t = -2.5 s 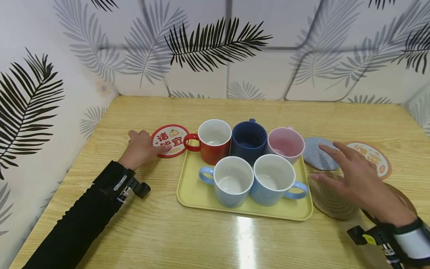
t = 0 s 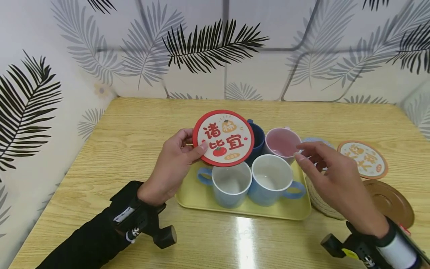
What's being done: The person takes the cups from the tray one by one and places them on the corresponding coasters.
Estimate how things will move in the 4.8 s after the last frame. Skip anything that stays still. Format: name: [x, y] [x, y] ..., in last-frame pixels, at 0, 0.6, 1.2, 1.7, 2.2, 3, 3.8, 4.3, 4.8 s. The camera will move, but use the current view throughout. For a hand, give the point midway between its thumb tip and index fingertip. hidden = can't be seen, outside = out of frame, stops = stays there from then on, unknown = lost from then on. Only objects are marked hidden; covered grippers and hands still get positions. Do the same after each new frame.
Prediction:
red-rimmed round coaster with Chinese characters: [224, 138] [248, 157] [254, 161] [255, 163] [263, 157] [326, 128] [342, 135] [338, 137] [336, 139]
dark blue mug: [258, 139] [258, 139] [258, 139] [258, 139] [258, 139] [258, 139] [248, 140] stops
left hand: [207, 139] [229, 152] [233, 157] [235, 159] [231, 156] [183, 151] [190, 166] stops
right hand: [291, 151] [276, 161] [272, 166] [274, 165] [284, 160] [336, 136] [351, 141] [345, 144] [345, 145]

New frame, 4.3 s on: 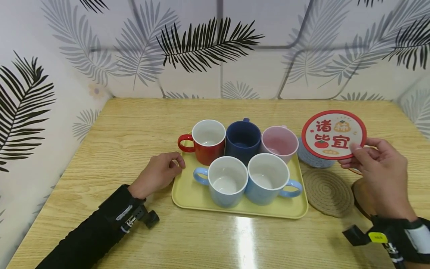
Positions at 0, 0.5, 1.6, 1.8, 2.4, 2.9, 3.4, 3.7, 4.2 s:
red-rimmed round coaster with Chinese characters: [334, 134] [333, 137] [328, 140] [327, 140] [325, 142] [323, 142] [322, 143] stops
yellow rectangular tray: [240, 179] [240, 178] [231, 178] [230, 178] [228, 177] [226, 177] [223, 177] stops
red mug with white interior: [208, 141] [209, 141] [199, 140] [198, 141] [195, 140] [194, 140] [191, 140] stops
dark blue mug: [243, 140] [243, 140] [234, 139] [233, 140] [231, 139] [229, 138] [226, 139] stops
left hand: [186, 165] [186, 166] [178, 165] [177, 165] [174, 164] [173, 164] [171, 165] stops
right hand: [341, 141] [341, 143] [337, 144] [336, 144] [334, 145] [333, 145] stops

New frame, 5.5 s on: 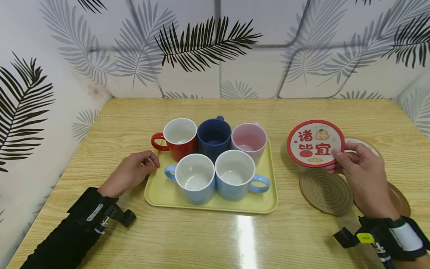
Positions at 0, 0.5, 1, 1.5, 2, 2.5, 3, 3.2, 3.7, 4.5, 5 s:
red-rimmed round coaster with Chinese characters: [316, 143] [314, 145] [308, 146] [298, 151] [290, 156] [285, 160] [284, 161] [282, 161] [278, 162] stops
yellow rectangular tray: [212, 174] [210, 174] [208, 174] [206, 173] [202, 173] [201, 173] [200, 172] [198, 172] [196, 172] stops
red mug with white interior: [181, 138] [179, 138] [176, 138] [174, 138] [171, 138] [169, 137] [169, 137] [167, 137] [164, 138] stops
dark blue mug: [214, 137] [212, 137] [210, 136] [208, 137] [205, 136] [203, 136] [202, 136] [201, 135] [198, 136] [196, 135] [195, 135]
left hand: [162, 164] [161, 164] [158, 163] [156, 164] [155, 163] [154, 163] [153, 163] [152, 163] [149, 163] stops
right hand: [326, 146] [324, 147] [318, 149] [308, 151] [302, 152] [295, 154] [295, 154] [295, 154] [290, 157] stops

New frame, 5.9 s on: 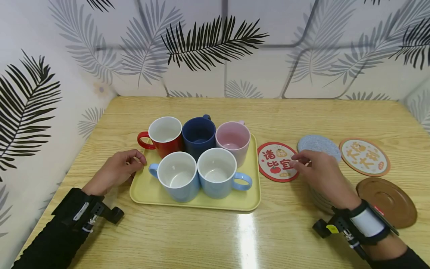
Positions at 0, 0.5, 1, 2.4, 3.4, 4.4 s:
red mug with white interior: [165, 136] [165, 136] [165, 136] [166, 136] [158, 127] [186, 121]
left hand: [151, 162] [145, 151] [134, 139] [157, 135] [147, 137] [165, 140]
right hand: [287, 159] [299, 152] [318, 147] [308, 157] [297, 157] [285, 157]

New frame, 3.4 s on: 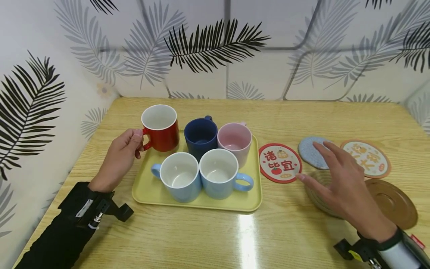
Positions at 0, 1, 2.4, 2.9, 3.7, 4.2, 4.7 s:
red mug with white interior: [161, 128] [188, 122] [276, 171] [282, 175] [287, 179] [297, 161] [287, 149]
left hand: [150, 137] [168, 141] [248, 191] [264, 206] [280, 214] [257, 195] [236, 185]
right hand: [298, 158] [286, 158] [267, 173] [278, 174] [284, 173] [291, 156] [283, 142]

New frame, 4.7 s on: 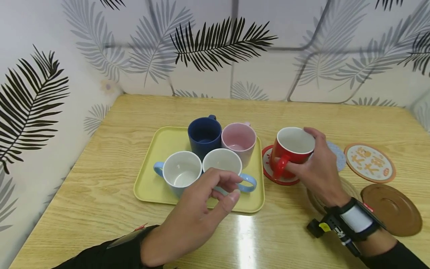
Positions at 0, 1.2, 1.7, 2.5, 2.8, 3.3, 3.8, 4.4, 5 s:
left hand: [240, 185] [200, 139] [185, 119] [195, 116] [198, 123] [193, 128] [186, 136] [192, 118] [193, 123]
right hand: [287, 143] [292, 145] [296, 152] [296, 159] [296, 160] stops

